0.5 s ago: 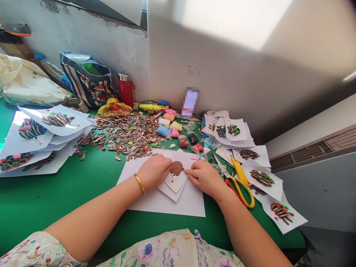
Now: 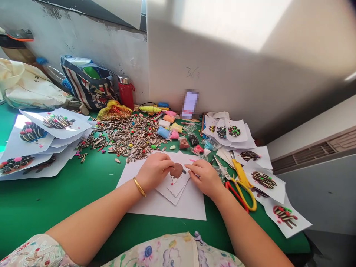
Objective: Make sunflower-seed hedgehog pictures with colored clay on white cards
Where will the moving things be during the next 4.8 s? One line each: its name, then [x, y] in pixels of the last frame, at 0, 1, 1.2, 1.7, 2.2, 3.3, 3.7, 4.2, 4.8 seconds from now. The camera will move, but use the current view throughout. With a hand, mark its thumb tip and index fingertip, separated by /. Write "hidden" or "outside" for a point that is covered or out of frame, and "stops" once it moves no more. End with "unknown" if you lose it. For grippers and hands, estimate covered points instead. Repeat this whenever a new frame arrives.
striped sunflower seed: hidden hidden hidden hidden hidden hidden [180, 179] [181, 174] [171, 165]
left hand: [172, 166]/[173, 168] [184, 179]/[184, 174] [183, 178]/[183, 175] [182, 178]/[183, 175] [182, 177]/[185, 173] [181, 177]/[187, 173] [183, 180]/[181, 178] [178, 173]/[178, 173] [172, 163]/[172, 165]
right hand: [190, 170]/[183, 167] [180, 176]/[179, 178] [180, 175]/[179, 180] [180, 175]/[179, 178] [181, 175]/[180, 179] [182, 175]/[177, 179] [182, 179]/[179, 177] [183, 177]/[182, 174] [190, 164]/[188, 164]

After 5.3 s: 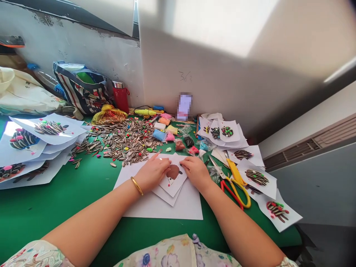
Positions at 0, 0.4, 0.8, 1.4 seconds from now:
right hand: [185, 165]/[179, 164] [188, 171]/[180, 165] [193, 170]/[183, 163] [192, 170]/[184, 165]

